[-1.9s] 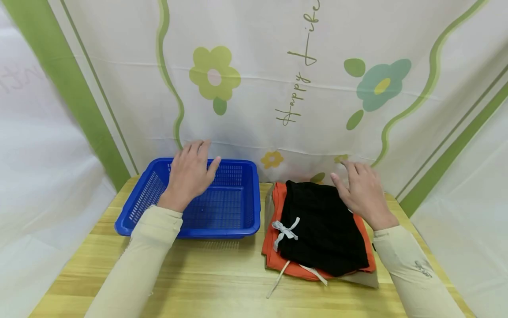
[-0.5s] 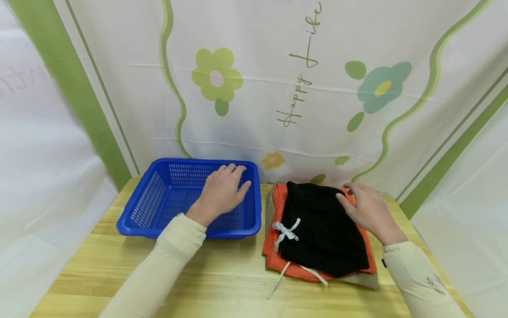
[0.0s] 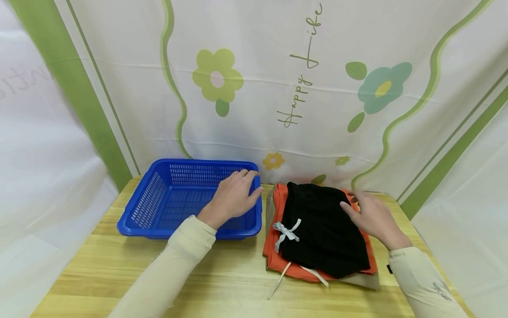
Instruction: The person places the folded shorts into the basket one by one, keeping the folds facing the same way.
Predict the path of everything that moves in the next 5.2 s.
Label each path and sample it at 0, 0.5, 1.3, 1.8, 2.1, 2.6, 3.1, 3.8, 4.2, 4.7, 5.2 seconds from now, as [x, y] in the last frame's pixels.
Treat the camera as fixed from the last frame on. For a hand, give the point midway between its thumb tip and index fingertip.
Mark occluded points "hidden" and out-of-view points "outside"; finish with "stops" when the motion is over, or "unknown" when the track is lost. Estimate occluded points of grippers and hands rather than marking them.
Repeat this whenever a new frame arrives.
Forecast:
left hand: [261, 183] [276, 187] [292, 191] [296, 196] [295, 199] [294, 205] [292, 206] [296, 213] [302, 215] stops
right hand: [346, 200] [350, 207] [355, 214] [355, 217] [354, 220] [354, 222] [352, 222] [350, 223] [345, 224] stops

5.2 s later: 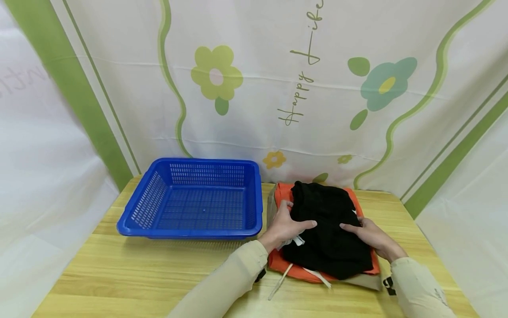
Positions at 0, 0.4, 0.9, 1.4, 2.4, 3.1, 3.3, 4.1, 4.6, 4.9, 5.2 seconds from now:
black shorts with white drawstring: [327, 230] [326, 230] [326, 230] [328, 230] [333, 228] [328, 221] [326, 219] [309, 209] [296, 204] [285, 200] [272, 196]
left hand: [305, 215] [301, 213] [299, 217] [300, 217] [301, 210] [291, 199] [287, 196] [267, 186] [259, 182] [249, 178] [237, 175]
right hand: [348, 222] [347, 226] [351, 230] [358, 227] [360, 219] [355, 211] [353, 207] [338, 192] [326, 186] [315, 182] [304, 178]

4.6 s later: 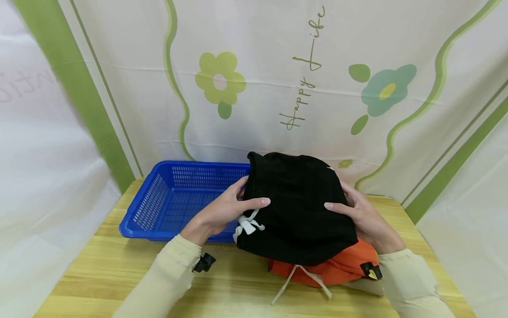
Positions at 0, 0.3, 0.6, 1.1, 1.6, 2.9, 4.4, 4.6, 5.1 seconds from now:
black shorts with white drawstring: [297, 208] [286, 203] [274, 199] [257, 195] [242, 191] [216, 192] [210, 197] stops
left hand: [261, 185] [251, 181] [239, 178] [222, 175] [204, 173] [187, 175] [183, 186] [183, 188] [184, 191]
right hand: [327, 190] [316, 186] [305, 181] [286, 176] [270, 175] [247, 182] [238, 193] [237, 194] [236, 199]

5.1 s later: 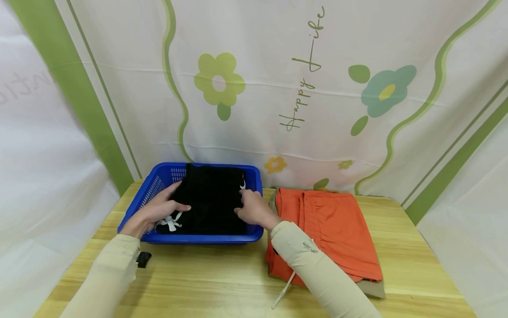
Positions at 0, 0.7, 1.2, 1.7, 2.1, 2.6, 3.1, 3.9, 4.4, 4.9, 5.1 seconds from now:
left hand: [183, 193] [184, 201] [182, 204] [176, 206] [179, 201] [185, 204] [184, 206] [185, 199] [195, 199] [209, 202] [218, 205]
right hand: [236, 201] [234, 206] [234, 218] [235, 223] [232, 220] [231, 225] [232, 230] [227, 218] [234, 214] [250, 208] [257, 210]

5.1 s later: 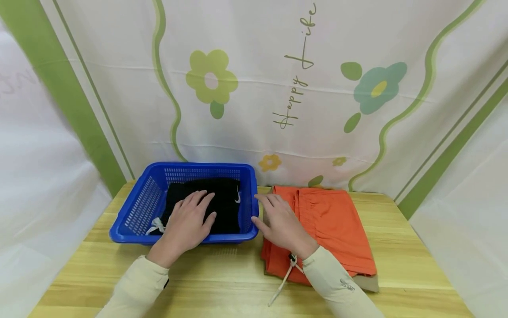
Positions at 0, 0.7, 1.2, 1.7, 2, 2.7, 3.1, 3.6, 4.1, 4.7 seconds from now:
left hand: [212, 204] [238, 214] [259, 217] [278, 222] [290, 226] [299, 230] [291, 226] [285, 222] [282, 222] [279, 221]
right hand: [252, 208] [277, 210] [293, 212] [307, 212] [315, 214] [336, 218] [347, 222] [358, 228] [359, 230] [358, 235]

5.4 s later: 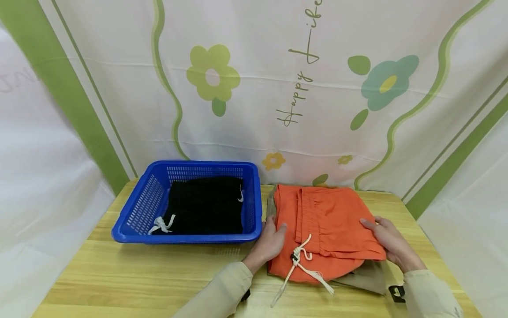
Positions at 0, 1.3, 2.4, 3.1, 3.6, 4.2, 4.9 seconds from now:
orange shorts with drawstring: [324, 230] [323, 227] [319, 222] [321, 220] [323, 218] [323, 219] [324, 224]
left hand: [279, 218] [288, 223] [339, 276] [308, 247] [293, 240] [283, 225] [293, 223]
right hand: [362, 223] [355, 227] [355, 211] [356, 210] [357, 210] [358, 218] [356, 234]

